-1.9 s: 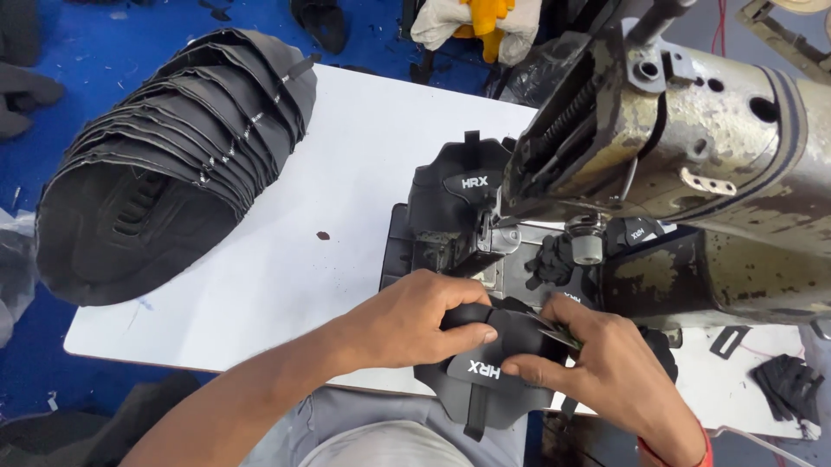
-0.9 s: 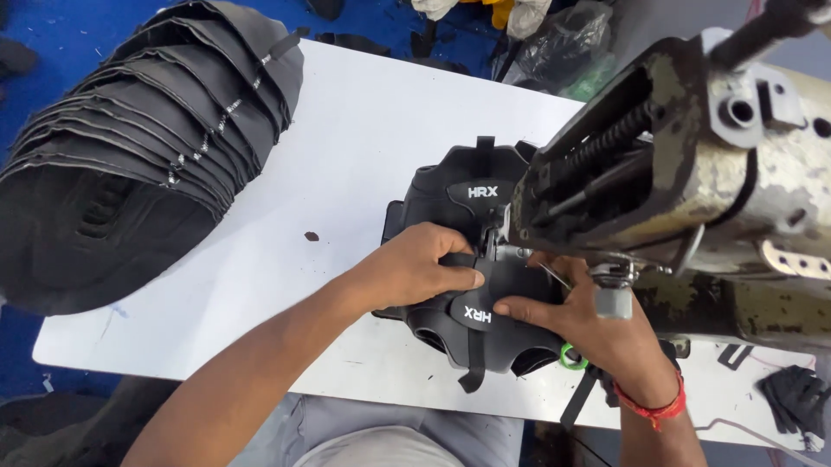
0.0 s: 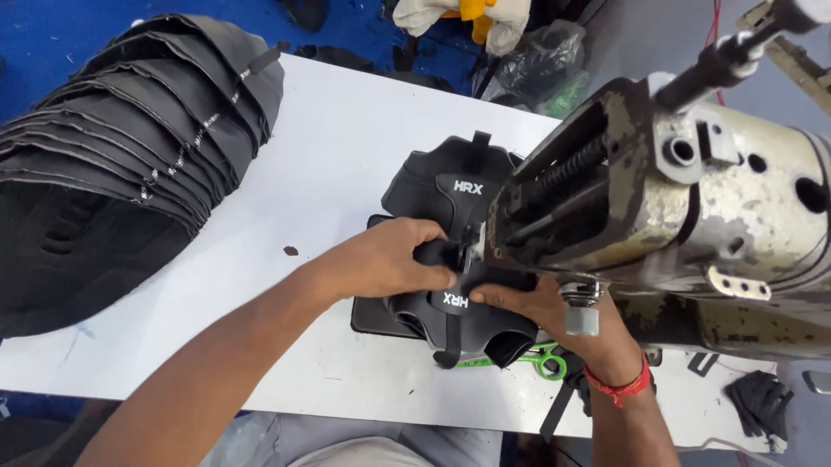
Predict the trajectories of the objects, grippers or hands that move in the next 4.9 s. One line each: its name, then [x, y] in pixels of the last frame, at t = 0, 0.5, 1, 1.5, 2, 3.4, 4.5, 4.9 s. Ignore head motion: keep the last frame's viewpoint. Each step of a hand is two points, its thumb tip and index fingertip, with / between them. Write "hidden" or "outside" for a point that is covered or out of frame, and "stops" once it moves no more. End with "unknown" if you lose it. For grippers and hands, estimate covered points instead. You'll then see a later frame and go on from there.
black shoe upper with HRX heel patch: [461, 307] [461, 300] [458, 281] [457, 271] [459, 275] [453, 256] [445, 232] [446, 244]
left hand: [451, 281]/[444, 262] [446, 282]/[450, 251] [450, 251]/[469, 226] [462, 294]/[445, 229] [463, 290]/[446, 228] [455, 259]/[435, 210] [459, 270]/[457, 234] [450, 289]/[452, 264]
right hand: [484, 300]/[497, 273] [488, 290]/[495, 271] [496, 298]/[494, 275] [528, 299]/[484, 272] [496, 304]/[485, 279] [521, 272]/[503, 255] [520, 273]/[518, 271] [533, 255]/[532, 256]

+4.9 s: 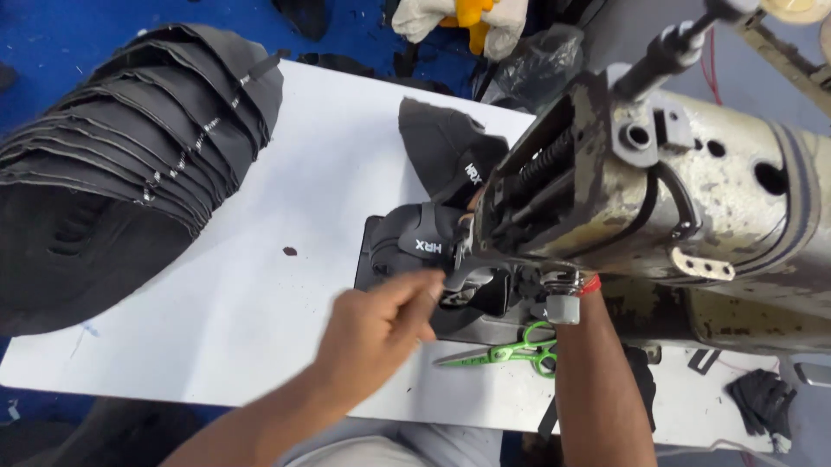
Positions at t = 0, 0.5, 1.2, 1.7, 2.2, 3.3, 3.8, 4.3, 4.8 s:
black shoe upper with HRX heel patch: [426, 249] [422, 296] [426, 297] [392, 304] [413, 284] [443, 295] stops
black shoe upper with HRX heel patch: [448, 153] [448, 153] [316, 230] [348, 197] [374, 79] hidden hidden hidden hidden
small green-handled thread snips: hidden hidden [506, 384] [453, 341] [399, 298] [540, 316] [499, 307] [505, 296] [509, 297]
left hand: [427, 292]/[431, 267] [387, 288]/[371, 292] [352, 282]/[327, 281] [331, 287]/[324, 272] [284, 183]/[196, 114] [421, 301]/[420, 273] stops
right hand: [525, 259]/[524, 261] [572, 282]/[570, 288] [480, 391]/[511, 361] [374, 282]/[412, 277] [377, 295]/[423, 282] [505, 297]/[499, 286] [456, 317]/[456, 302] [465, 306]/[480, 305] [468, 298]/[472, 298]

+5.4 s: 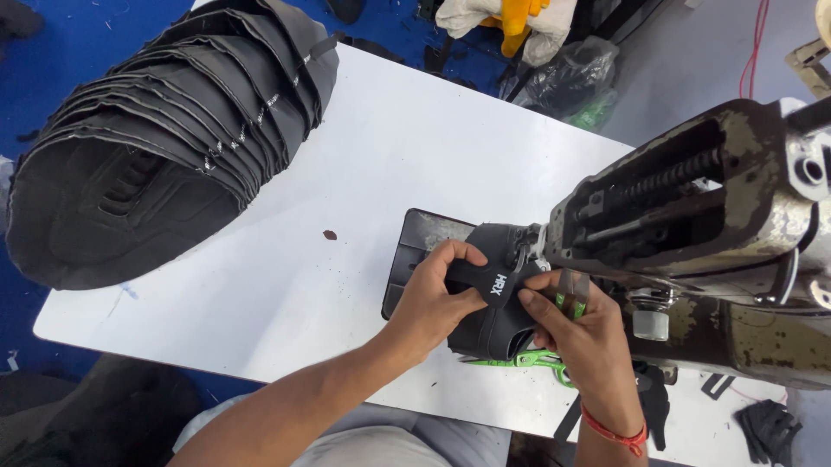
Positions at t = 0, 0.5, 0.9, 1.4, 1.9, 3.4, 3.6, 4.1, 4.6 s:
black shoe upper with HRX heel patch: [495, 292] [492, 289] [501, 293] [501, 292] [498, 291] [497, 268] stops
small green-handled thread snips: [571, 297] [572, 299] [598, 329] [589, 306] [603, 315] [577, 295] [578, 292] [543, 355] [534, 347]
left hand: [495, 293]/[482, 266] [492, 273]/[495, 259] [502, 289]/[496, 260] [504, 289]/[495, 260] [503, 289]/[493, 259] [513, 273]/[497, 234] [517, 274]/[497, 233] [500, 283]/[499, 236] [501, 282]/[500, 235]
right hand: [527, 294]/[526, 289] [525, 294]/[525, 284] [586, 296]/[565, 291] [542, 292]/[543, 284] [567, 288]/[554, 278] [536, 281]/[529, 280] [538, 278]/[529, 273] [502, 330]/[532, 306] [498, 327]/[520, 281]

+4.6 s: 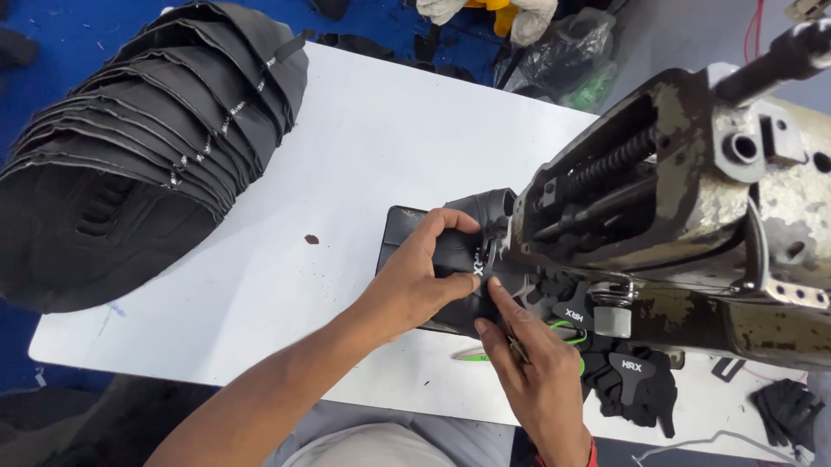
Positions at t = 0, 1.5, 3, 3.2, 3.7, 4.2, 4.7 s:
black shoe upper with HRX heel patch: [478, 263] [479, 250] [473, 231] [473, 230] [473, 230] [468, 256] [468, 266]
small green-handled thread snips: [517, 348] [505, 347] [513, 330] [512, 326] [511, 327] [576, 338] [506, 336]
left hand: [475, 283]/[475, 233] [480, 272]/[484, 221] [480, 255]/[479, 199] [480, 254]/[481, 199] [475, 249]/[484, 197] [444, 313]/[437, 266] [471, 248]/[478, 212]
right hand: [480, 328]/[499, 279] [475, 327]/[497, 292] [493, 301]/[504, 263] [492, 298]/[504, 262] [492, 299]/[506, 262] [537, 298]/[549, 269] [513, 325]/[504, 278]

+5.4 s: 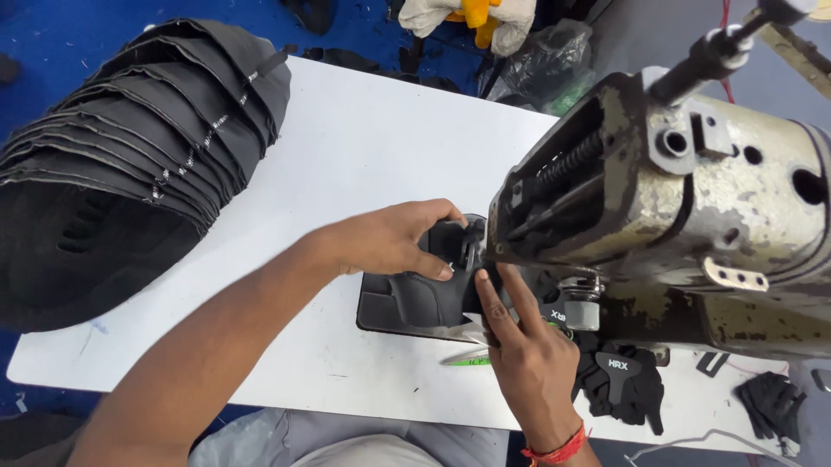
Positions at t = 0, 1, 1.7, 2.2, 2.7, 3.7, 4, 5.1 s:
black shoe upper with HRX heel patch: [444, 275] [451, 267] [446, 253] [443, 234] [463, 219] [456, 222] stops
small green-handled thread snips: [483, 330] [507, 310] [496, 317] [501, 314] [483, 398] [500, 399] [567, 368] [498, 382]
small black HRX logo patch: hidden hidden hidden hidden [570, 328] [570, 328] [570, 328] [485, 357]
left hand: [450, 281]/[465, 238] [453, 288]/[444, 237] [464, 248]/[478, 217] [465, 231]/[486, 195] [500, 201]/[493, 172] [421, 409]/[420, 401] [420, 411]/[418, 401] [423, 412]/[419, 408]
right hand: [493, 312]/[481, 272] [507, 293]/[489, 263] [508, 290]/[500, 264] [522, 298]/[506, 260] [487, 393]/[479, 367] [491, 398]/[497, 373] [556, 353]/[567, 348] [482, 364]/[488, 370]

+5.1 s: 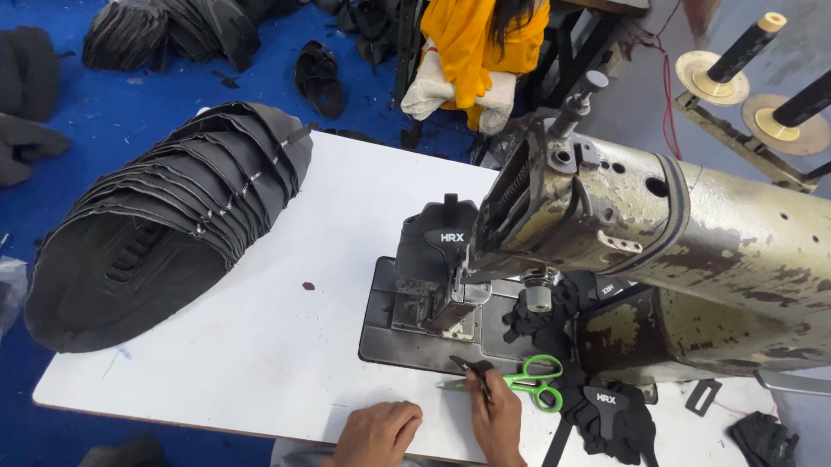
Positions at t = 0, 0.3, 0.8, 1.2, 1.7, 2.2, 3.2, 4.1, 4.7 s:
black shoe upper with plain heel seam: [119, 279] [119, 279] [131, 280] [102, 322] [286, 353] [319, 335] [477, 402] [459, 406] [460, 408]
small green-handled thread snips: [486, 393] [485, 392] [481, 387] [479, 384] [484, 384] [491, 383] [592, 404] [520, 425] [520, 425]
small black HRX logo patch: [473, 368] [470, 367] [467, 362] [466, 362] [471, 360] [477, 359] [554, 388] [473, 414] [470, 417]
left hand: [416, 421]/[413, 418] [288, 343]/[287, 328] [97, 322]/[11, 322] [16, 355]/[12, 363] [202, 305]/[189, 279] [366, 401]/[351, 369] [464, 422]/[454, 370] [455, 391]/[451, 378] [468, 396]/[450, 387]
right hand: [470, 376]/[476, 383] [469, 377]/[479, 384] [467, 375]/[477, 378] [466, 374]/[474, 376] [472, 375]/[476, 370] [479, 372]/[480, 367] [557, 397]/[547, 395] [474, 420]/[503, 384] [469, 417]/[503, 382]

